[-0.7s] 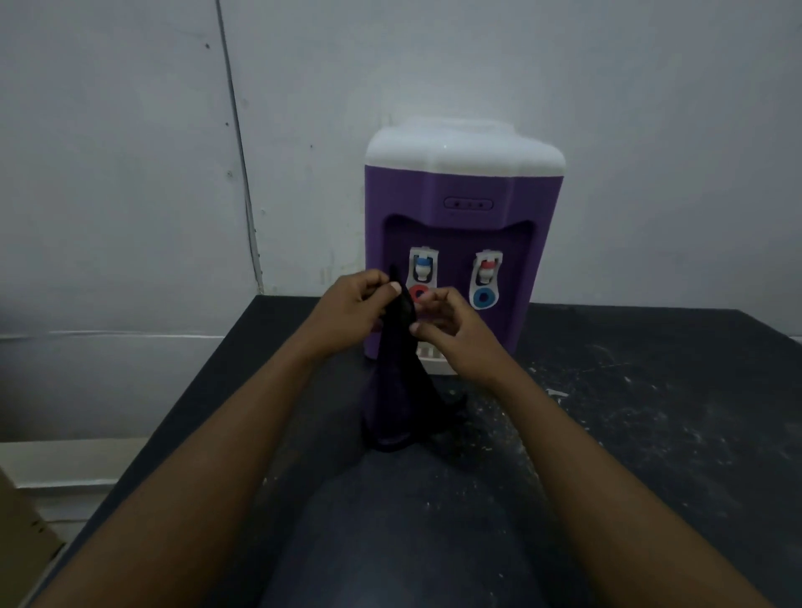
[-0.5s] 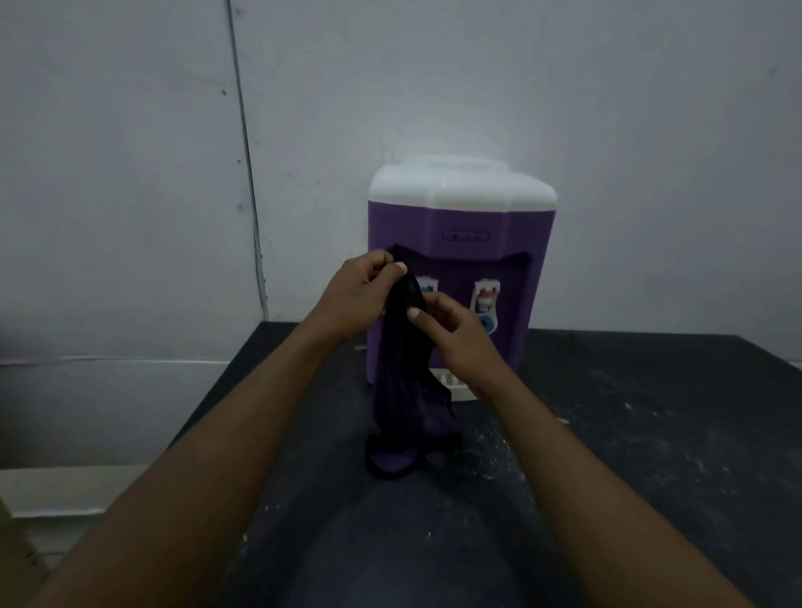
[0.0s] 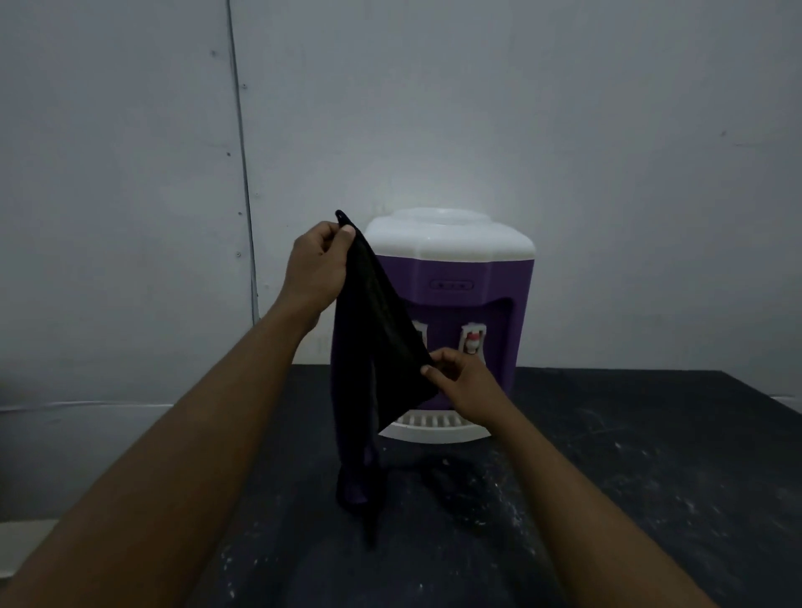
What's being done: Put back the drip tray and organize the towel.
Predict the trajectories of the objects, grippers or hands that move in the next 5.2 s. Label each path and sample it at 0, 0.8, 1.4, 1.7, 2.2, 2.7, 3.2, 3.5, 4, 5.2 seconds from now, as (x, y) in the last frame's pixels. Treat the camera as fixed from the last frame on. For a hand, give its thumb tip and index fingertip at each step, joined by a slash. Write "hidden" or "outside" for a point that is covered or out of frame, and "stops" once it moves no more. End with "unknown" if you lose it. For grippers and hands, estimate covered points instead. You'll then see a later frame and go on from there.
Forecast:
purple towel: (371, 357) (387, 402) (384, 389) (370, 382) (402, 369) (410, 418) (385, 404) (379, 402) (385, 383) (388, 395)
left hand: (349, 225)/(361, 242) (364, 287)/(368, 292) (379, 298)/(387, 294) (358, 289)/(365, 288) (367, 282)/(377, 299) (415, 379)/(428, 387) (376, 350)/(388, 341) (369, 354)/(379, 355) (369, 341)/(347, 311) (371, 355)/(381, 354)
right hand: (423, 367)/(419, 371) (416, 311)/(409, 302) (393, 302)/(405, 308) (410, 322)/(415, 330) (428, 278)/(427, 285) (441, 296)/(431, 309) (434, 341)/(407, 398) (416, 343)/(409, 355) (428, 338)/(429, 325) (433, 365)/(436, 372)

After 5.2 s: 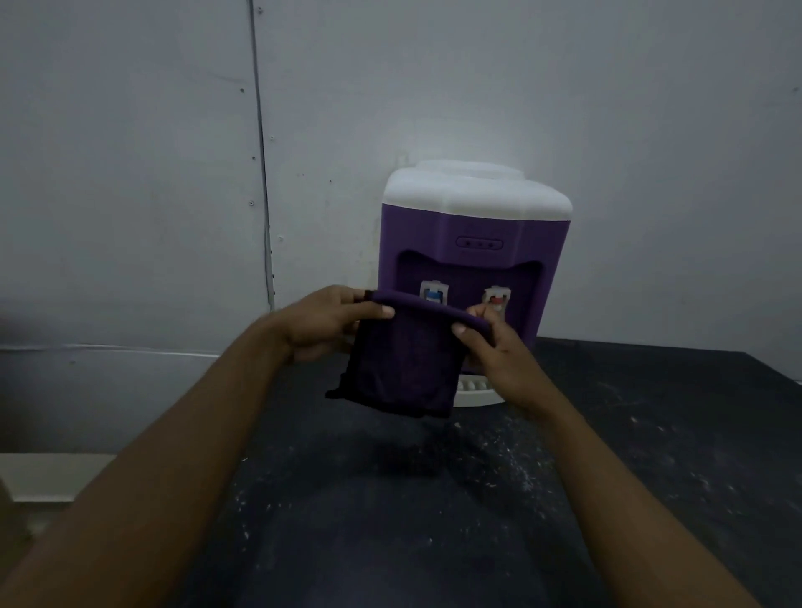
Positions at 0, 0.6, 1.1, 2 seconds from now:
purple towel: (406, 355) (419, 386) (402, 371) (524, 417)
left hand: (392, 312)/(401, 312) (391, 348)/(406, 342) (402, 335)/(403, 328) (496, 383)/(500, 374)
right hand: (455, 327)/(457, 335) (437, 359)/(452, 332) (398, 396)/(434, 311) (533, 425)/(538, 387)

